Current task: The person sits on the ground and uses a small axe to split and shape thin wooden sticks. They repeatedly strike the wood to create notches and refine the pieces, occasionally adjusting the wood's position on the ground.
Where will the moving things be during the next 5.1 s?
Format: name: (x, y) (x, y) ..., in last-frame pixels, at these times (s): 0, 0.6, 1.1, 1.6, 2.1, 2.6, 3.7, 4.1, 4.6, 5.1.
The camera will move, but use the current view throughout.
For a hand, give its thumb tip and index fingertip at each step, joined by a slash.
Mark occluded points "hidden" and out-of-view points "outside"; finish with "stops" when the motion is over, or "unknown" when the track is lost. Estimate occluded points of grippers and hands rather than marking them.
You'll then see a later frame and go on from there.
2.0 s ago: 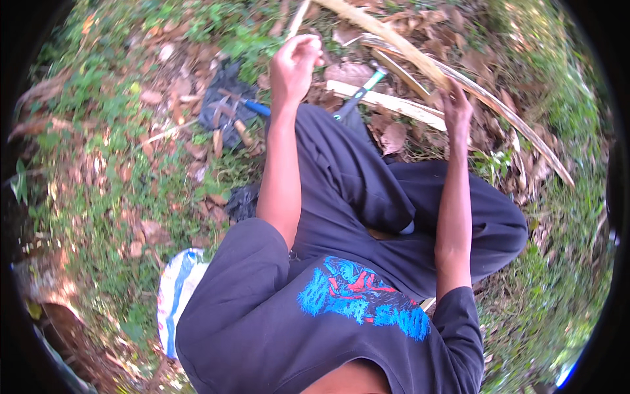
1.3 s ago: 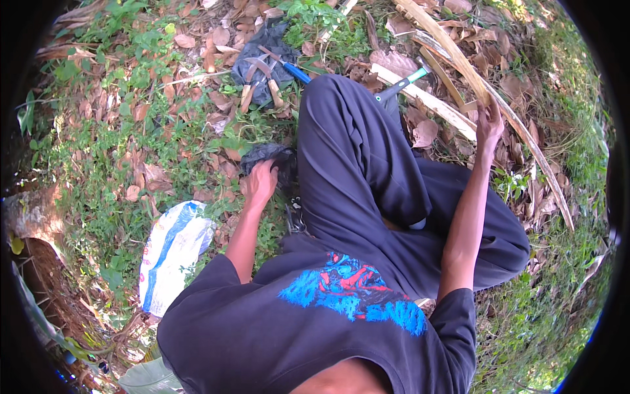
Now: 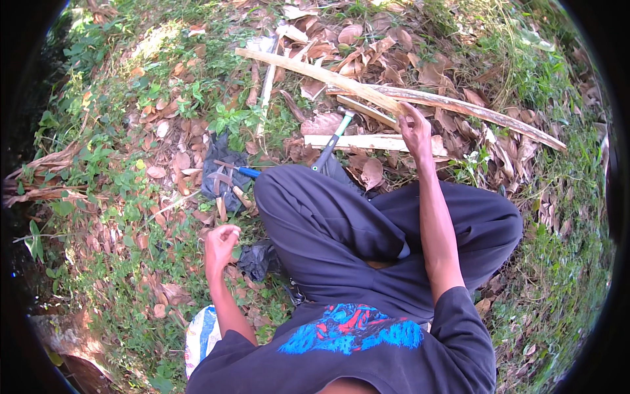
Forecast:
claw hammer with green and black handle: (336, 138) (336, 138) (336, 138) (336, 138) (336, 138) hidden (369, 130) (376, 125) (379, 130) (374, 136)
flat wooden strip with short crosspiece: (323, 75) (334, 76) (338, 77) (336, 76) (333, 74) (332, 74) (324, 75) stops
left hand: (236, 234)/(238, 231) (389, 97)/(389, 89) (401, 105)/(401, 100) (401, 105)/(400, 102) (402, 105)/(402, 102) (403, 105)/(406, 97) (365, 137)/(362, 144) (371, 135)/(369, 140) (372, 144)/(368, 149) (368, 146)/(366, 151)

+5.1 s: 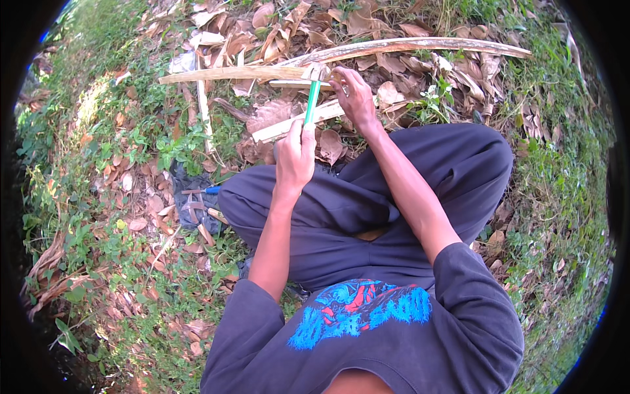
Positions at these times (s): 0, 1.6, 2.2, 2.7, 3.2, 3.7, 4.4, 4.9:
claw hammer with green and black handle: (310, 112) (264, 110) (268, 123) stops
left hand: (309, 124)/(311, 129) (272, 115)/(266, 111) (315, 92)/(315, 95) (308, 90)/(306, 89) (308, 79)/(307, 75) (329, 71)/(328, 67) stops

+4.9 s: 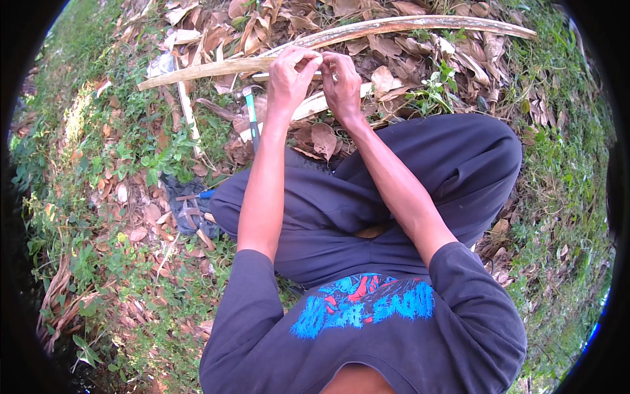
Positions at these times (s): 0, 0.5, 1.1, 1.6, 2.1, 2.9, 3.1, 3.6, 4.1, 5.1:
claw hammer with green and black handle: (253, 124) (252, 120) (241, 115) (298, 103) (294, 100) (295, 107) (275, 90) (297, 102) (280, 87) (280, 93)
left hand: (319, 61)/(317, 57) (268, 114)/(250, 107) (242, 116)/(245, 125) (293, 107)/(288, 108) (293, 110)/(286, 108) (289, 110)/(283, 108) (283, 100)/(277, 99) (290, 109)/(283, 106) (284, 102)/(277, 95) (289, 109)/(280, 96)

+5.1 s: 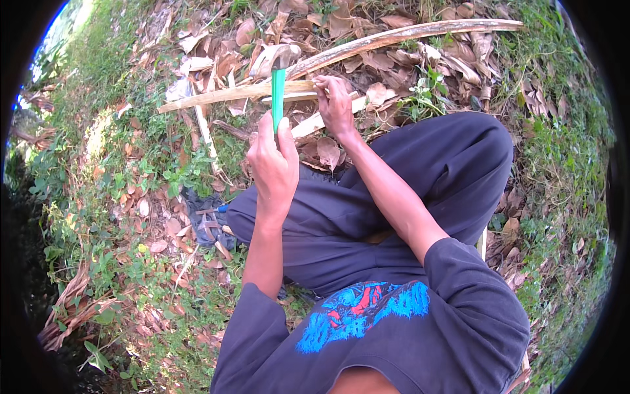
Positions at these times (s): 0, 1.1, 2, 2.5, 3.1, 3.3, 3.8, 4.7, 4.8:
claw hammer with green and black handle: (278, 112) (309, 183) stops
flat wooden strip with short crosspiece: (237, 93) (235, 101) (237, 106) (238, 114) (247, 128) (248, 132) (248, 134) (255, 128) (253, 129)
left hand: (288, 126)/(280, 116) (315, 149)/(311, 139) (297, 87)/(293, 76) (302, 90)/(299, 82) (303, 96)/(301, 86) (303, 97)/(301, 86) (310, 94)/(307, 83) (321, 89)/(321, 74) (319, 90)/(318, 76)
right hand: (317, 87)/(320, 86) (318, 100)/(325, 86) (330, 91)/(329, 83) (325, 93)/(323, 84) (324, 96)/(325, 88) (325, 95)/(328, 88) (325, 94)/(325, 87) (331, 92)/(331, 78) (330, 93)/(328, 79)

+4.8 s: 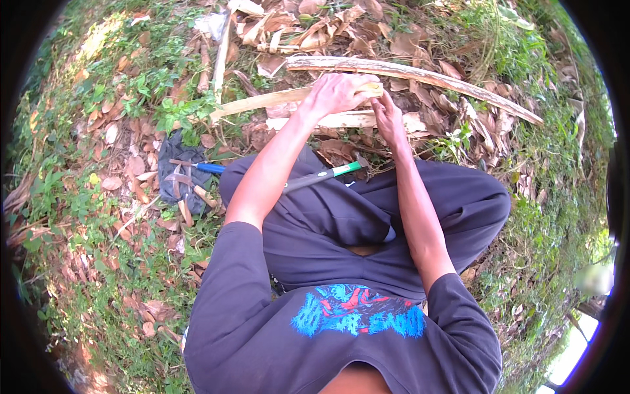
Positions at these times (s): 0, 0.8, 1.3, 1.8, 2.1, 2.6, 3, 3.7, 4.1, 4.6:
claw hammer with green and black handle: (324, 174) (324, 174) (324, 174) (324, 174) (324, 174) (324, 174) (323, 174) (398, 180) (413, 149) (407, 133)
flat wooden strip with short crosspiece: (282, 97) (279, 97) (278, 98) (273, 101) (275, 100) (274, 98) (272, 98) (271, 96) (272, 97) (268, 100)
left hand: (370, 93)/(374, 80) (366, 93)/(370, 80) (370, 94)/(370, 81) (362, 101)/(357, 78) (365, 100)/(369, 79) (370, 92)/(368, 80) (370, 91)/(370, 78) (371, 92)/(369, 78) (371, 90)/(370, 77) (373, 93)/(369, 83)
right hand: (371, 100)/(374, 87) (331, 176)/(330, 193) (377, 102)/(385, 85) (377, 93)/(380, 84) (375, 94)/(377, 85) (363, 164)/(362, 172) (333, 166)/(329, 176) (389, 183)/(390, 186) (414, 147)/(411, 169) (405, 132)/(405, 152)

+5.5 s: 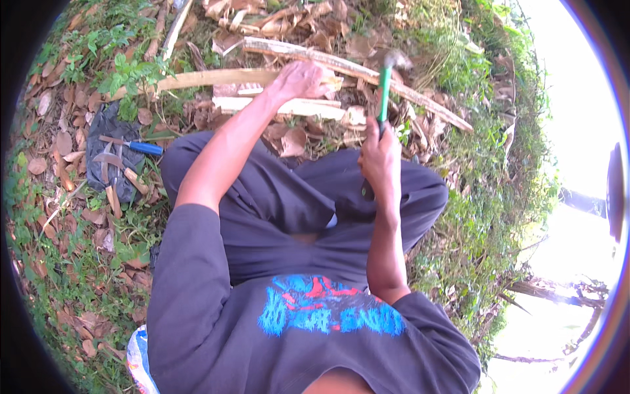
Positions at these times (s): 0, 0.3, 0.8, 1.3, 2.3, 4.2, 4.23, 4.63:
claw hammer with green and black handle: (381, 116) (377, 113) (367, 130) (380, 116) (365, 132) (369, 144) (367, 145) (358, 152)
flat wooden strip with short crosspiece: (220, 76) (219, 77) (227, 74) (224, 76) (226, 74) (227, 74) (223, 78) (220, 93)
left hand: (326, 82)/(323, 72) (327, 84)/(325, 73) (329, 86)/(328, 77) (323, 85)/(323, 72) (329, 85)/(328, 72) (320, 72)/(314, 68) (318, 82)/(312, 79) (312, 107)/(310, 102)
right hand: (369, 117)/(367, 135) (367, 117)/(365, 131) (363, 130)/(364, 145) (362, 122)/(366, 136) (359, 131)/(352, 147) (363, 145)/(353, 162) (362, 146)/(351, 162) (350, 153)/(343, 169)

